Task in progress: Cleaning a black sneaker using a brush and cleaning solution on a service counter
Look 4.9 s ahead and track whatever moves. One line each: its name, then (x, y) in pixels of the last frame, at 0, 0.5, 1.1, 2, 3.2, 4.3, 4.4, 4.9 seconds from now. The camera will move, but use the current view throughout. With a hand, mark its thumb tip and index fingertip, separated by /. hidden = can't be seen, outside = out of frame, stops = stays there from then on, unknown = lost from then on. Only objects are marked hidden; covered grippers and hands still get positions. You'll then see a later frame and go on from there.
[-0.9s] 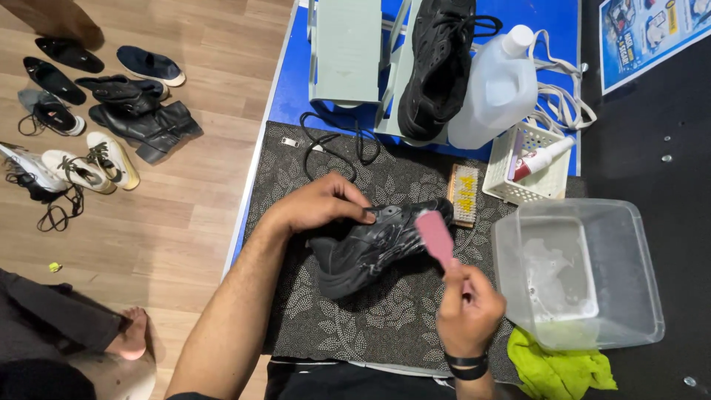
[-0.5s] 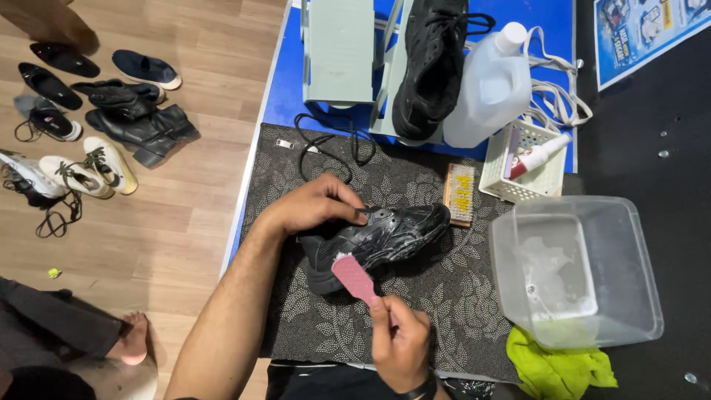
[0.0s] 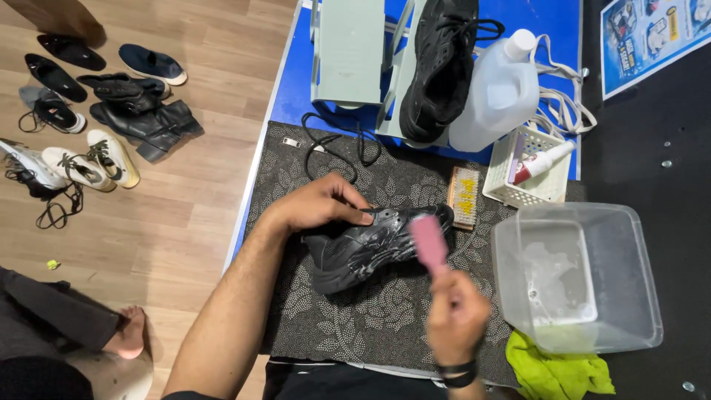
pink scrubbing brush: (435, 258) (432, 254) (426, 252) (416, 258) (434, 244) (450, 237) (439, 247) (458, 249)
left hand: (370, 223)/(373, 228) (373, 220)/(375, 229) (370, 220)/(371, 228) (369, 221)/(365, 231) (372, 211)/(360, 224) (371, 215)/(361, 225) (372, 215)/(361, 225) (394, 222)/(389, 233)
right hand: (441, 277)/(432, 297) (442, 268)/(436, 284) (435, 265)/(430, 278) (422, 274)/(415, 290) (449, 259)/(439, 277) (458, 253)/(448, 280) (447, 263)/(438, 288) (465, 267)/(455, 287)

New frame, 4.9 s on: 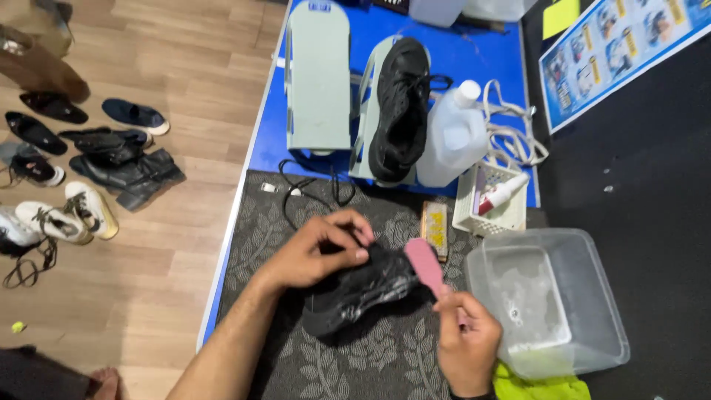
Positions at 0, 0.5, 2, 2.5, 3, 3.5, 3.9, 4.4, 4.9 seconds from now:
black sneaker without laces: (358, 289) (375, 302) (379, 288) (378, 289) (381, 290) (382, 289) (379, 291) (379, 289) (376, 284)
pink scrubbing brush: (431, 277) hidden (431, 283) (429, 300) (521, 277) (512, 277) (580, 294) (633, 368) (645, 368)
left hand: (366, 255)/(363, 266) (379, 276)/(372, 283) (377, 255)/(365, 271) (380, 258)/(359, 274) (384, 257)/(364, 276) (383, 256)/(362, 277) (383, 257)/(364, 278) (380, 254)/(360, 273) (379, 252)/(361, 268)

